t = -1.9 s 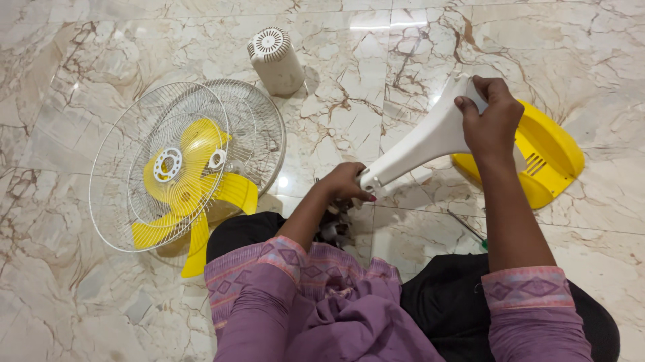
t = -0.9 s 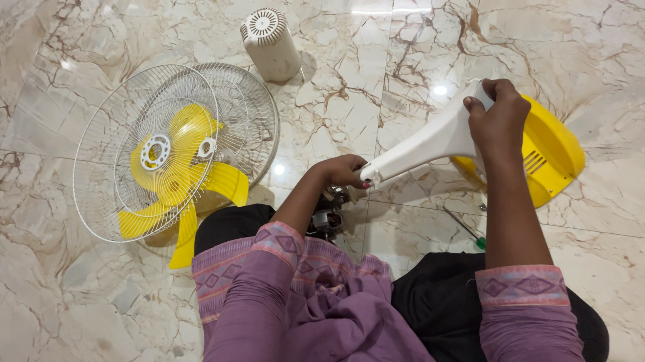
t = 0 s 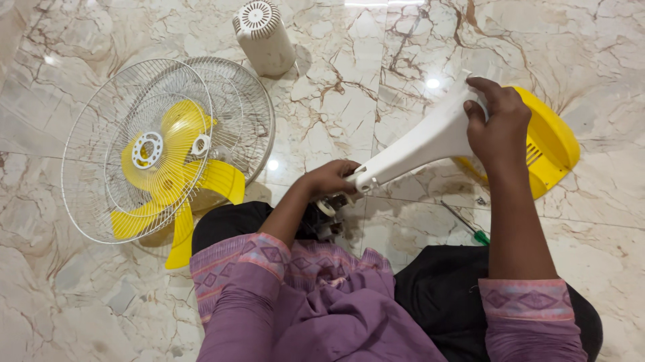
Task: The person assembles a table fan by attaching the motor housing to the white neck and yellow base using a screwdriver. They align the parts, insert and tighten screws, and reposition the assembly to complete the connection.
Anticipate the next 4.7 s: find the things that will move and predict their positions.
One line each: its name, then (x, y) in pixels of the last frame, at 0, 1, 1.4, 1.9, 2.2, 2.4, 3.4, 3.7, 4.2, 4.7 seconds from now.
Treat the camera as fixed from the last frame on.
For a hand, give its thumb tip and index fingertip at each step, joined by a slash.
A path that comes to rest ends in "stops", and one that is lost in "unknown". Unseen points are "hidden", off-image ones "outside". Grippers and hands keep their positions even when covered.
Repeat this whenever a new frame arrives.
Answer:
white plastic fan neck: (435, 135) (442, 193) (445, 199) (442, 203) (438, 199) (435, 198) (441, 206) (443, 208) (441, 210) (438, 176)
metal fan motor with mount: (324, 213) (309, 193) (304, 190) (304, 194) (303, 192) (301, 189) (304, 190) (305, 181) (305, 177) (299, 150)
left hand: (356, 194)/(369, 179) (347, 197)/(361, 190) (342, 221)/(350, 191) (374, 245)/(366, 227) (336, 202)/(353, 202) (338, 198)/(355, 198) (350, 195)/(362, 195) (351, 189)/(363, 190) (347, 184)/(362, 186) (338, 157)/(358, 159)
right hand: (468, 104)/(472, 80) (468, 162)/(469, 160) (472, 171)/(470, 171) (472, 177)/(469, 175) (443, 186)/(463, 172) (439, 190)/(461, 172) (392, 212)/(415, 185) (390, 211)/(416, 190) (388, 212)/(414, 190) (383, 182)/(409, 161)

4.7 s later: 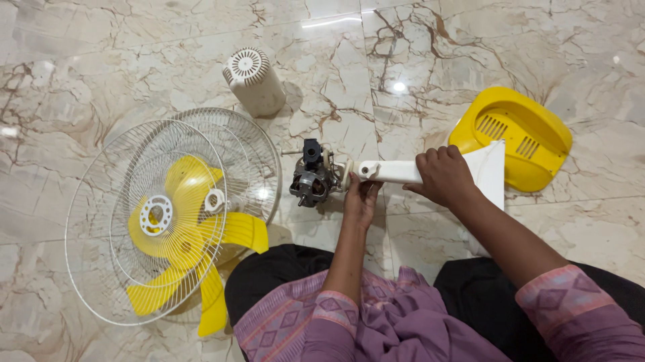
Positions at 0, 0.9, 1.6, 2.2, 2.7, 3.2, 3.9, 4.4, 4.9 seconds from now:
white plastic fan neck: (460, 173) (456, 146) (453, 155) (447, 122) (441, 108) (466, 153) (461, 193) stops
metal fan motor with mount: (313, 175) (316, 193) (316, 180) (318, 187) (319, 189) (317, 182) (318, 168) (319, 164) (321, 158)
right hand: (406, 189)/(428, 164) (410, 175)/(419, 145) (458, 178)/(503, 151) (463, 137)/(497, 110) (459, 121)/(487, 88) (482, 176)/(518, 140) (477, 216)/(518, 197) (478, 225)/(516, 206) (476, 221)/(517, 204)

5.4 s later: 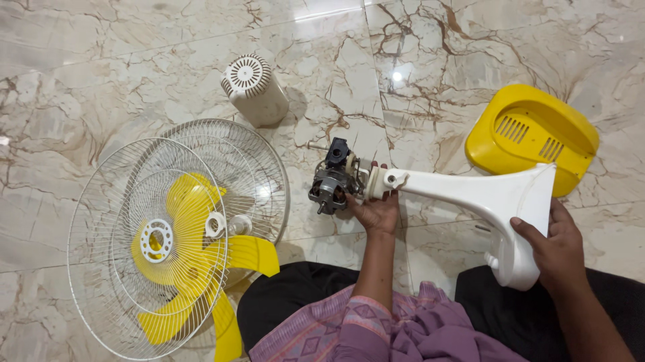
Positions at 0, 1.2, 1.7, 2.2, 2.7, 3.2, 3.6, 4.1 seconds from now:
white plastic fan neck: (489, 197) (484, 203) (476, 187) (482, 180) (486, 180) (478, 174) (478, 177) (479, 182)
metal fan motor with mount: (334, 179) (334, 176) (325, 193) (331, 197) (334, 198) (330, 196) stops
left hand: (348, 193)/(366, 171) (365, 183)/(370, 167) (371, 180)/(367, 168) (377, 184)/(378, 171) (377, 188)/(378, 175) (370, 186)/(382, 181) (371, 186)/(387, 185) (373, 187)/(387, 188)
right hand: (514, 221)/(532, 197) (494, 226)/(515, 212) (488, 227)/(515, 186) (503, 220)/(525, 175) (508, 215)/(530, 173) (495, 208)/(524, 175) (493, 208)/(523, 180) (493, 210)/(522, 183)

